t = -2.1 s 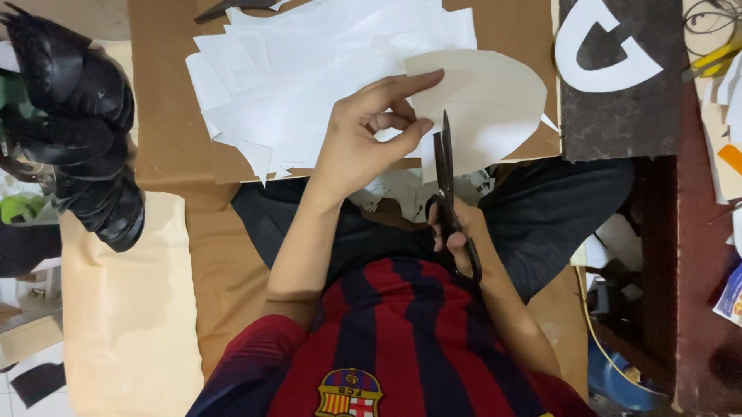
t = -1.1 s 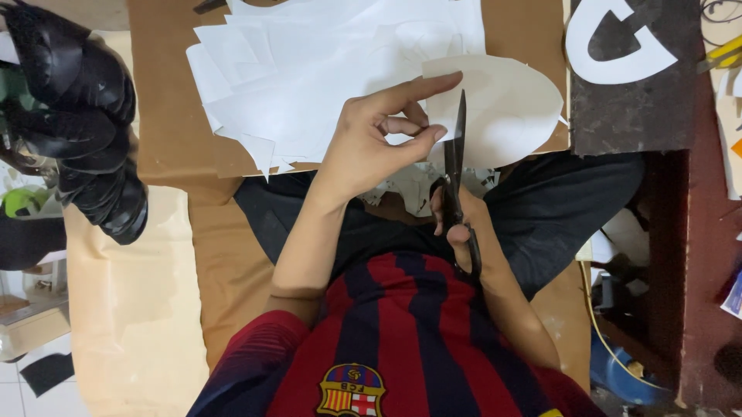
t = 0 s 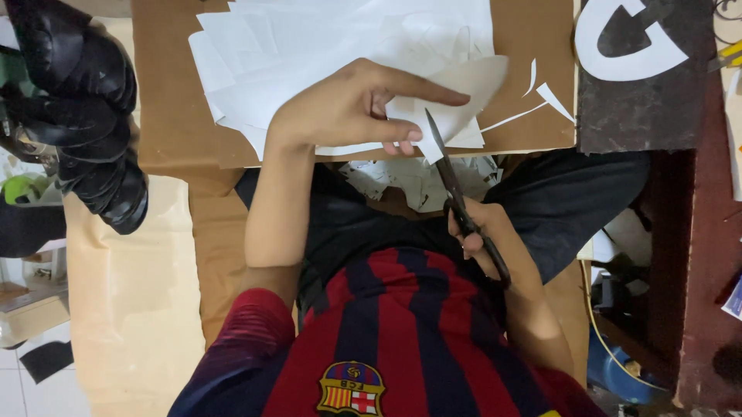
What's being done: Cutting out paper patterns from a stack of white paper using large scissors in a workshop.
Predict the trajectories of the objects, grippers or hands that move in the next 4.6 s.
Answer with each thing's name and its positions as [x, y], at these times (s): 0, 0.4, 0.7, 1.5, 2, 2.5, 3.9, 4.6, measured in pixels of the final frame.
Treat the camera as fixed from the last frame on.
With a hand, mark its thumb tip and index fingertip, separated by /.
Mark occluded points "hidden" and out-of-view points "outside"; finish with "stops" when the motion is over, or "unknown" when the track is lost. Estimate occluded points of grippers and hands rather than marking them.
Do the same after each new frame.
large black scissors: [454, 191] [457, 190] [458, 190] [467, 185] [461, 187] [460, 186] [460, 214] [458, 168]
U-shaped white paper pattern piece: [456, 110] [472, 120] [471, 112] [472, 80] [472, 78] [470, 74] [456, 114] [456, 129]
left hand: [412, 145]/[450, 102] [426, 162]/[462, 115] [433, 133]/[453, 101] [436, 125]/[445, 80] [438, 132]/[446, 59] [438, 135]/[447, 64] [438, 136]/[438, 86] [436, 135]/[447, 77]
right hand: [474, 248]/[458, 238] [492, 240]/[451, 233] [489, 238]/[456, 234] [489, 230]/[455, 231] [464, 235]/[448, 230] [451, 230]/[446, 231] [456, 226]/[441, 225] [469, 230]/[433, 198]

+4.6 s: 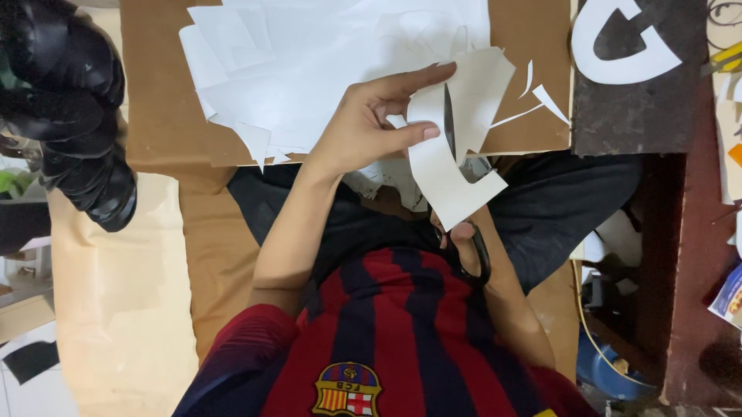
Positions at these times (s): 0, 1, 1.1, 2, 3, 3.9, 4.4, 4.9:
large black scissors: [454, 168] [451, 150] [451, 149] [454, 201] [455, 194] stops
U-shaped white paper pattern piece: [454, 130] [453, 125] [456, 123] [458, 120] stops
left hand: [433, 136]/[446, 77] [427, 134]/[430, 83] [427, 135]/[430, 79] [426, 142]/[433, 87] [428, 140]/[433, 81] [428, 143]/[428, 84] [431, 137]/[420, 76] [431, 146]/[424, 90]
right hand: [467, 232]/[429, 198] [473, 237]/[434, 206] [444, 229]/[436, 199] [479, 234]/[432, 215] [487, 228]/[434, 201] [491, 239]/[435, 187] [476, 239]/[439, 226] [472, 240]/[432, 200]

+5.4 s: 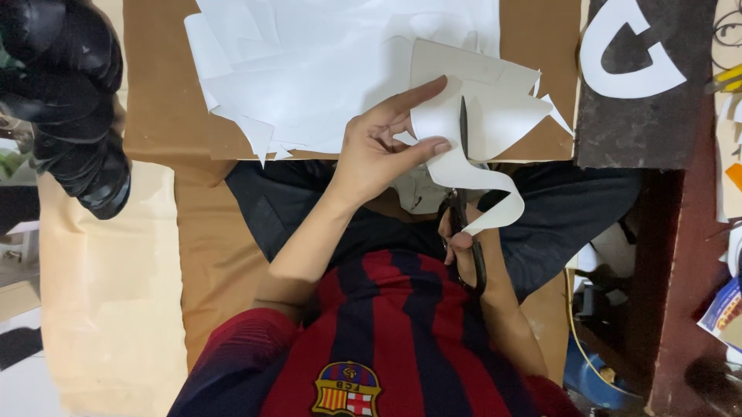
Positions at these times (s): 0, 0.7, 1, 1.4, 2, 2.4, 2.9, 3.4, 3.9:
large black scissors: [459, 197] [464, 173] [463, 171] [455, 166] [460, 178] [459, 209] [453, 201] stops
U-shaped white paper pattern piece: [475, 123] [456, 146] [451, 151] [444, 162] [447, 174] [467, 173] [471, 125] [474, 124] [481, 123]
left hand: [446, 150]/[439, 88] [448, 160]/[443, 94] [449, 161]/[440, 93] [426, 118]/[421, 95] [435, 132]/[435, 110] [432, 136]/[426, 118] [436, 156]/[431, 62] [445, 139]/[447, 84] [450, 145]/[453, 97]
right hand: [458, 240]/[445, 238] [475, 244]/[443, 193] [463, 236]/[436, 221] [463, 243]/[440, 195] [476, 242]/[445, 200] [480, 240]/[448, 182] [482, 242]/[444, 240] [489, 241]/[438, 239] [461, 242]/[438, 237]

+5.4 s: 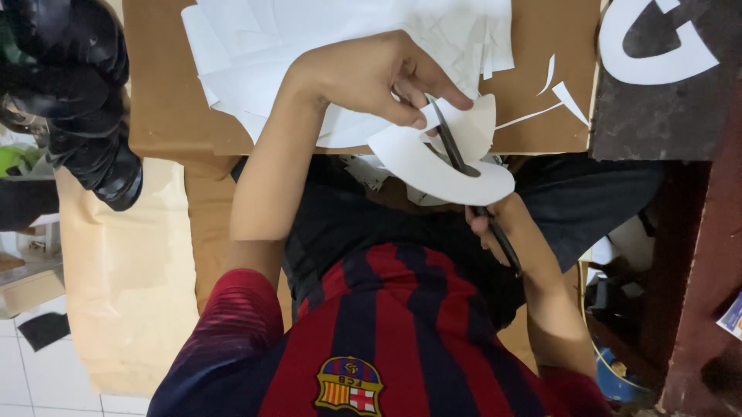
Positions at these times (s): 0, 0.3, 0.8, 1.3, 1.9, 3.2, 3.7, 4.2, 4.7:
large black scissors: [463, 168] [462, 162] [460, 91] [481, 106] [481, 106] [481, 106] [471, 94] [513, 76] [512, 78]
U-shaped white paper pattern piece: [435, 168] [445, 120] [443, 36] [475, 55] outside [662, 48] [659, 66] stops
left hand: [417, 128]/[452, 109] [420, 98]/[453, 70] [404, 25]/outside [425, 48]/[425, 29] [483, 107]/[476, 79] [475, 101]/[472, 75] [447, 87]/[411, 28] [454, 83]/[445, 2] [387, 29]/[393, 28]
right hand: [469, 220]/[462, 198] [458, 183]/[466, 188] [460, 123]/[485, 102] [485, 39]/[486, 50] [529, 18]/[527, 8] [642, 60]/[616, 60] [471, 127]/[496, 110] [502, 114]/[524, 113] [498, 112]/[526, 105]

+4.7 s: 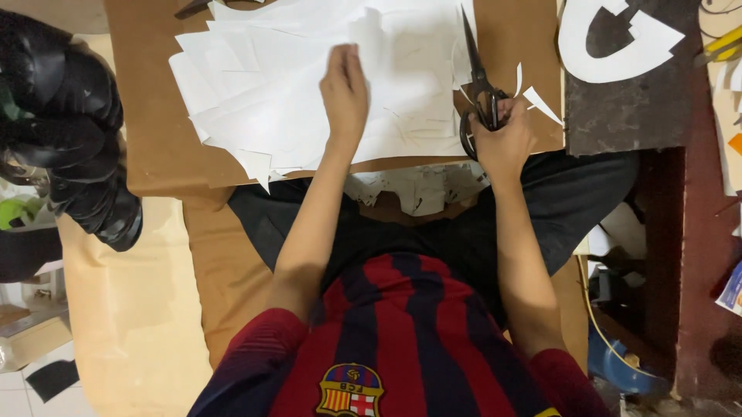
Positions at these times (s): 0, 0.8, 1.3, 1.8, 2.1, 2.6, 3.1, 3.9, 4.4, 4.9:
large black scissors: [480, 86] [481, 84] [481, 96] [478, 72] [484, 80] [488, 107] [447, 168] [441, 173] [455, 153] [447, 166]
white paper sheet: hidden [374, 98] [352, 94] [381, 86] [371, 87] [382, 56] [368, 66] [378, 63] [413, 99] [387, 95]
left hand: [354, 54]/[360, 52] [343, 89]/[316, 66] [338, 30]/[349, 24] [383, 58]/[366, 46] [415, 120]/[429, 110] [424, 100]/[399, 74] [419, 107]/[400, 80] [411, 108]/[389, 72] [428, 156]/[407, 115] [395, 129]/[382, 90]
right hand: [474, 118]/[499, 109] [478, 117]/[501, 113] [457, 126]/[475, 118] [434, 108]/[460, 88] [433, 108]/[461, 108] [462, 128]/[471, 123] [434, 213]/[423, 178] [420, 205]/[433, 211] [445, 194]/[432, 173] [431, 195]/[441, 210]

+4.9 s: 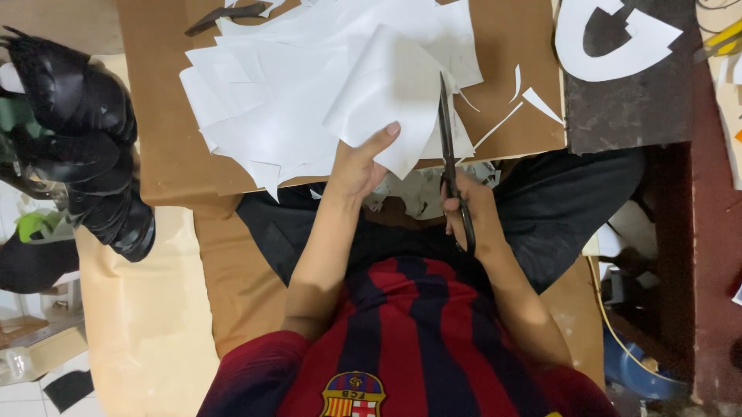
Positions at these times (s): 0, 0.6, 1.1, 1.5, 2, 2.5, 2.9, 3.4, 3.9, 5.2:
large black scissors: [450, 164] [450, 167] [489, 124] [460, 171] [448, 182] [439, 192] [435, 190] [433, 194] [434, 187] [432, 178]
white paper sheet: [388, 98] [383, 95] [403, 136] [375, 99] [381, 102] [378, 99] [393, 105] [387, 102] [400, 108] [422, 122]
left hand: [397, 131]/[384, 94] [388, 143]/[382, 108] [386, 166]/[386, 116] [374, 133]/[362, 94] [375, 135]/[373, 90] [376, 108]/[331, 15] [388, 131]/[379, 58] [384, 127]/[378, 48] [397, 132]/[393, 56] [406, 134]/[419, 72]
right hand: [435, 195]/[445, 210] [438, 194]/[446, 216] [427, 163]/[451, 170] [459, 203]/[440, 197] [449, 227]/[435, 200] [438, 229]/[443, 235] [436, 231]/[427, 220] [431, 233]/[437, 236] [431, 220]/[439, 236] [430, 202]/[434, 220]

